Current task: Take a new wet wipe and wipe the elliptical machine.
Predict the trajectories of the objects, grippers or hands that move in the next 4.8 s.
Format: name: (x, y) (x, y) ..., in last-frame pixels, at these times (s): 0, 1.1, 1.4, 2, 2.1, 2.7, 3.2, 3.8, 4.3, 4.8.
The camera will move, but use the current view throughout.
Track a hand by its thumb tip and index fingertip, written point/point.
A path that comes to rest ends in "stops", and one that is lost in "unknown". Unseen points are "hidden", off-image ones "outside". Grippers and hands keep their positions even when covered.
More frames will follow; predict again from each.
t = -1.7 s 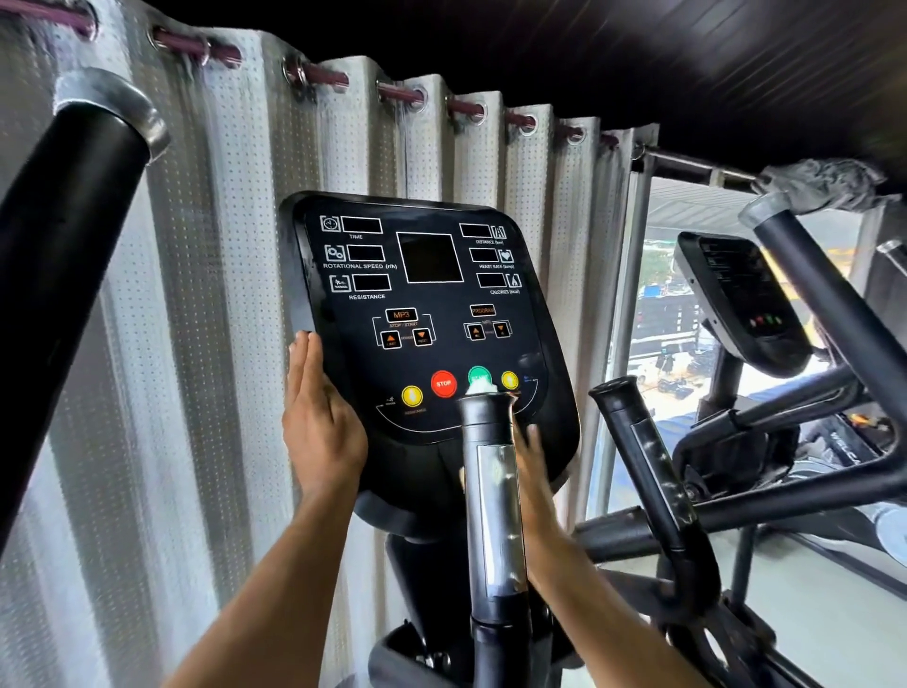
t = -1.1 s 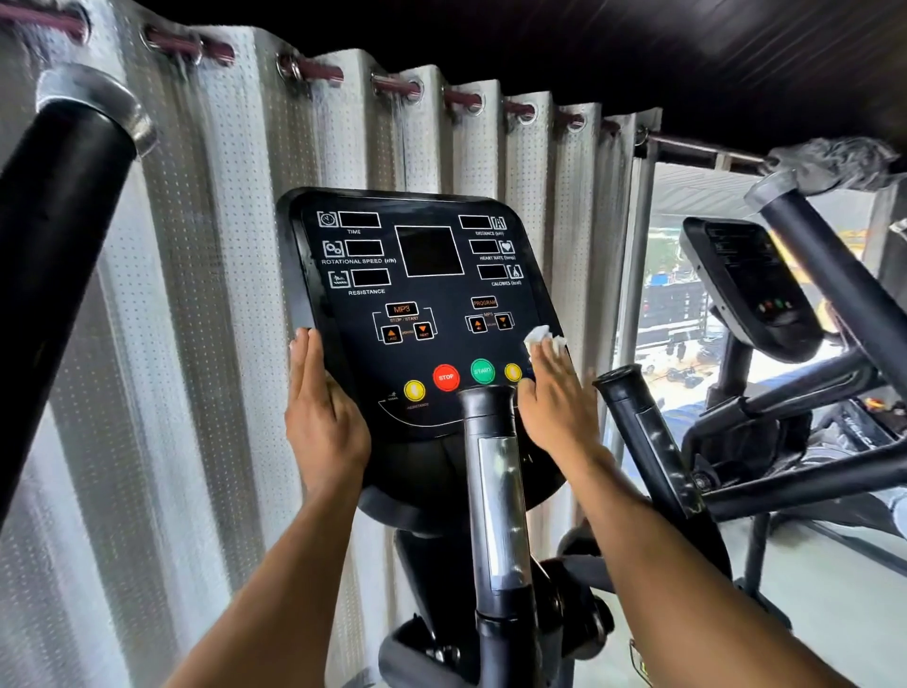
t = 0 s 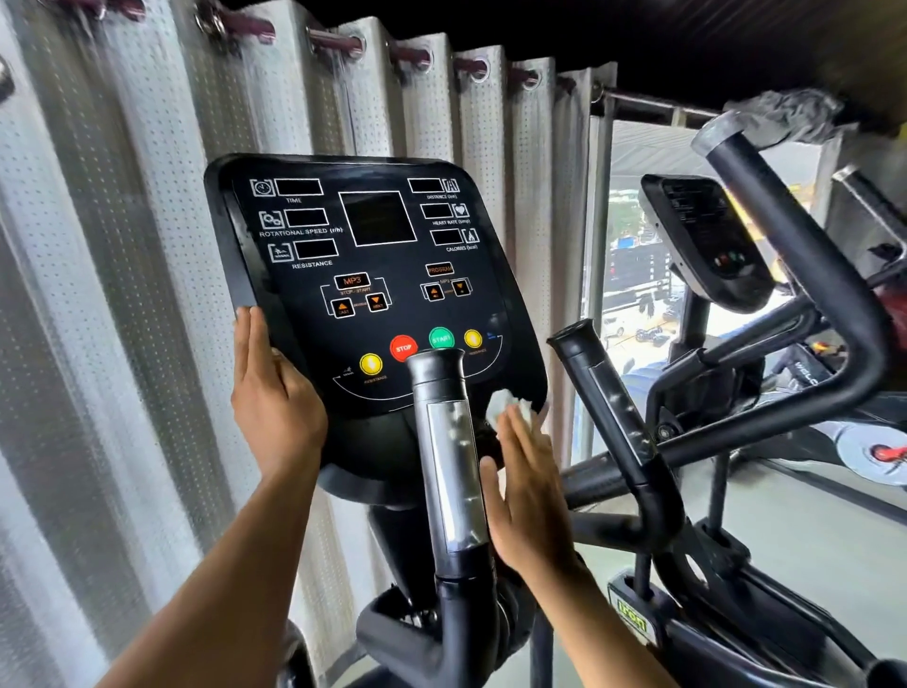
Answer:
white wet wipe: (506, 407) (526, 440) (501, 468) (407, 494) (408, 485) (408, 442) (417, 454) (400, 431) (430, 301) (227, 223)
left hand: (265, 362)/(252, 313) (263, 360)/(249, 316) (261, 361)/(247, 316) (260, 362)/(248, 316) (261, 362)/(247, 315) (263, 360)/(249, 314) (265, 361)/(249, 313) (303, 439)/(288, 372) outside outside
right hand: (492, 447)/(510, 404) (496, 491)/(526, 433) (510, 479)/(504, 447) (448, 504)/(441, 496) (468, 482)/(458, 481) (433, 478)/(430, 436) (451, 479)/(449, 470) (433, 430)/(419, 441) (433, 306)/(429, 304) (273, 224)/(265, 233)

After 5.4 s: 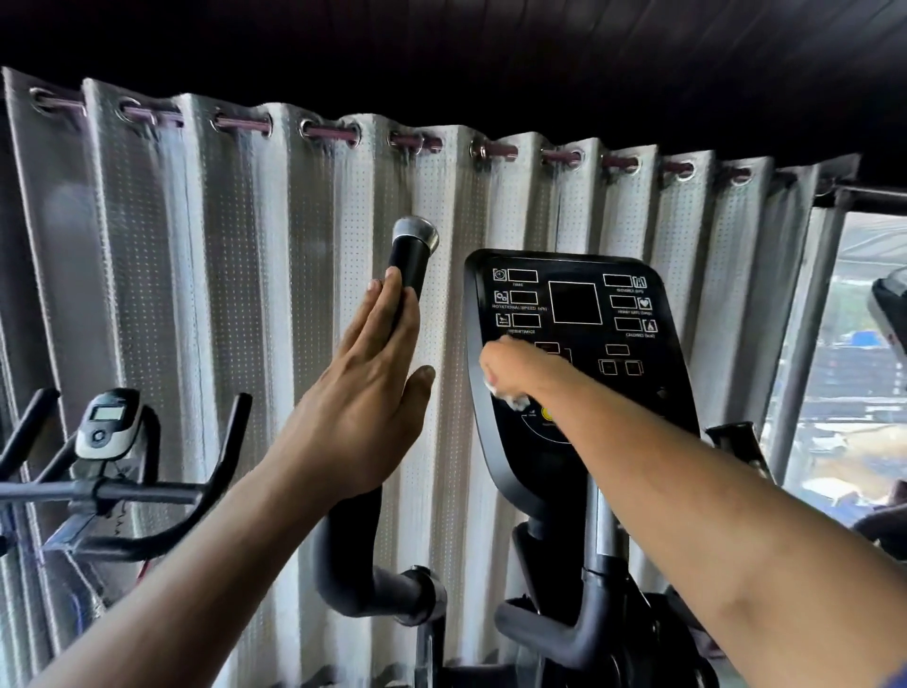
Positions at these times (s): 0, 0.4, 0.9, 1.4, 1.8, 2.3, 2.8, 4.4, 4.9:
white wet wipe: (510, 399) (492, 353) (458, 289) (461, 369) (484, 461) (469, 396) (459, 370) (627, 544) (635, 543)
left hand: (428, 367)/(409, 285) (428, 367)/(409, 286) (422, 366)/(407, 283) (418, 370)/(403, 287) (416, 372)/(403, 291) (421, 365)/(403, 284) (415, 369)/(403, 288) (522, 462)/(526, 415) (536, 387)/(539, 365)
right hand: (512, 388)/(510, 388) (494, 341)/(501, 342) (475, 286)/(466, 288) (476, 362)/(468, 365) (502, 443)/(489, 451) (489, 387)/(480, 391) (486, 373)/(474, 368) (629, 545)/(626, 538) unknown

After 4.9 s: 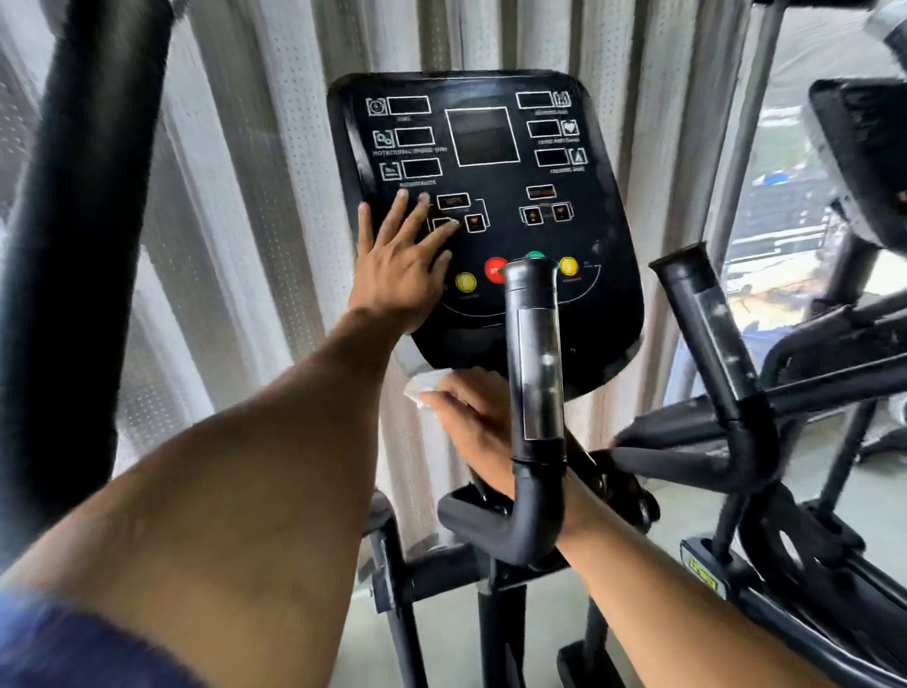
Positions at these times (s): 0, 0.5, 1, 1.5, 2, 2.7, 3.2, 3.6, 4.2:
white wet wipe: (576, 412) (583, 409) (492, 414) (601, 327) (588, 326) (573, 326) (619, 373) (565, 385) (644, 480)
left hand: (447, 254)/(449, 227) (444, 251)/(448, 221) (441, 249)/(446, 219) (436, 241)/(435, 201) (434, 239)/(432, 202) (434, 243)/(436, 207) (435, 241)/(434, 205) (454, 252)/(433, 199) (446, 390)/(434, 332)

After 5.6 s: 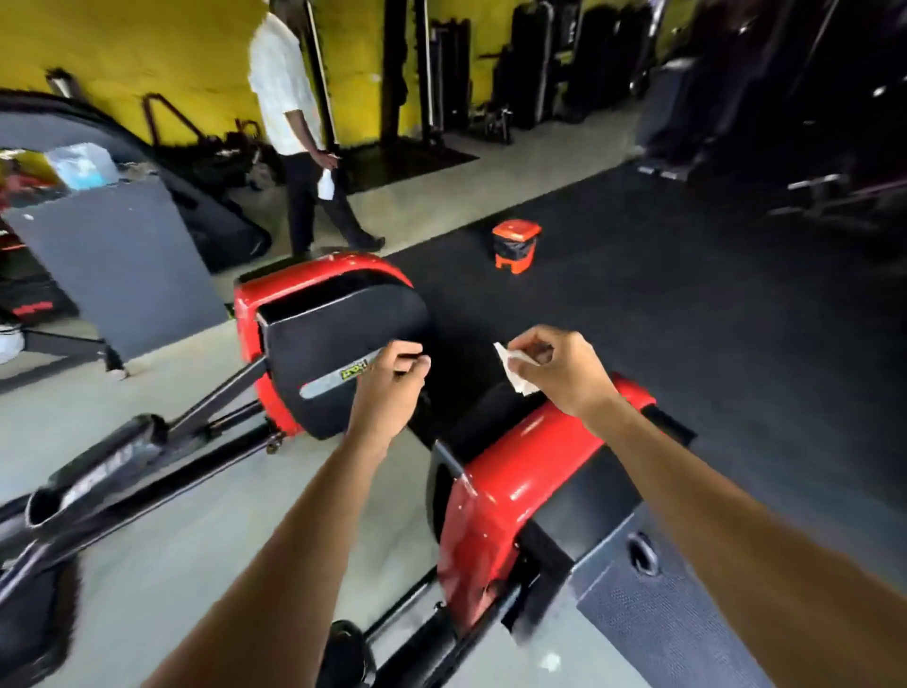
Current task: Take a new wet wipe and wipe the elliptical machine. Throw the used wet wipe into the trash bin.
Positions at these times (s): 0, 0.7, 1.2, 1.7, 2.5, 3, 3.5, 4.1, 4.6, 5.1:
white wet wipe: (517, 369) (848, 420) (873, 360) (879, 292) (697, 220) (613, 186) (558, 170) (534, 161) stops
left hand: (426, 359)/(427, 355) (766, 391)/(765, 387) (800, 354)/(806, 347) (807, 293)/(803, 294) (649, 228)/(648, 227) (584, 200)/(583, 199) (524, 183)/(522, 185) (507, 158)/(505, 160) (504, 161)/(504, 163) (499, 159)/(499, 162)
right hand: (512, 364)/(511, 361) (873, 429)/(875, 419) (891, 363)/(881, 354) (874, 290)/(885, 292) (696, 216)/(691, 215) (616, 186)/(610, 186) (556, 168)/(554, 169) (534, 161)/(530, 158) stops

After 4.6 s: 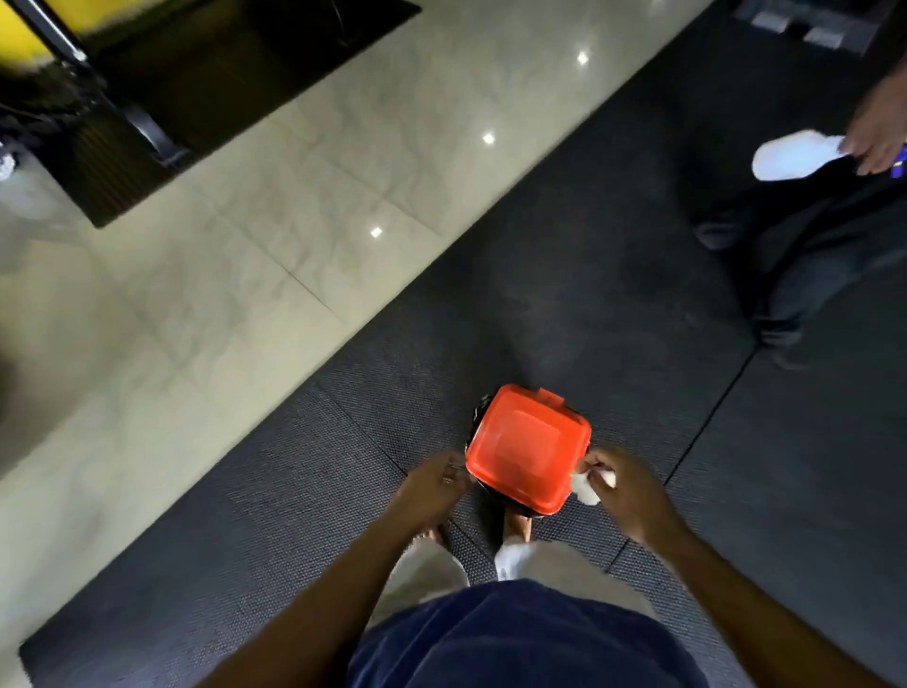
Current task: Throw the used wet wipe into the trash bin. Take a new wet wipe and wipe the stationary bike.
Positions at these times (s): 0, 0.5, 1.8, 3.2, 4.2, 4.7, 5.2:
white wet wipe: (591, 485) (569, 459) hidden hidden hidden hidden hidden
left hand: (466, 478)/(465, 466) (444, 437)/(446, 427) (478, 437)/(476, 428) (131, 516)/(133, 503) outside outside outside
right hand: (592, 474)/(581, 475) (573, 466)/(567, 450) (561, 467)/(568, 451) (204, 471)/(198, 454) outside outside outside

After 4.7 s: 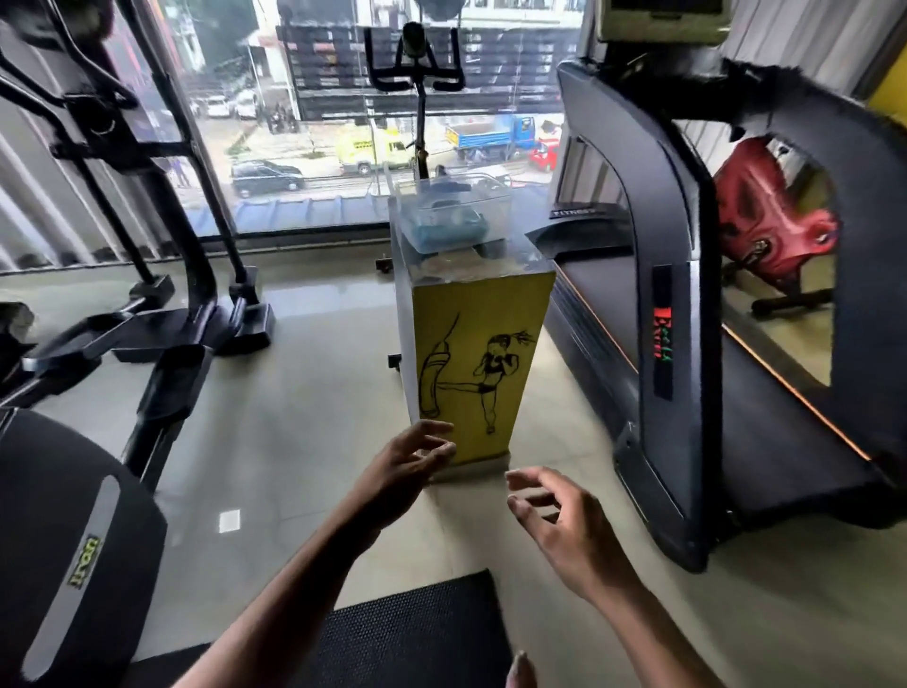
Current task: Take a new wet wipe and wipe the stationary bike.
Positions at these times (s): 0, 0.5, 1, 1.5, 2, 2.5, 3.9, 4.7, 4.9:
white wet wipe: hidden hidden (458, 180) (460, 212) (458, 218) (454, 211) (441, 202) (185, 367) (90, 446)
left hand: (454, 436)/(458, 425) (463, 280)/(462, 272) (434, 206)/(435, 197) (442, 208)/(441, 198) (439, 215)/(438, 212) (438, 216)/(437, 209) (436, 211)/(427, 210) (183, 383)/(129, 375) (63, 467)/(3, 451)
right hand: (511, 487)/(507, 468) (516, 292)/(511, 285) (478, 202)/(475, 197) (459, 211)/(455, 205) (455, 220)/(449, 212) (446, 207)/(448, 207) (446, 204)/(443, 178) (212, 351)/(161, 316) (129, 399)/(52, 387)

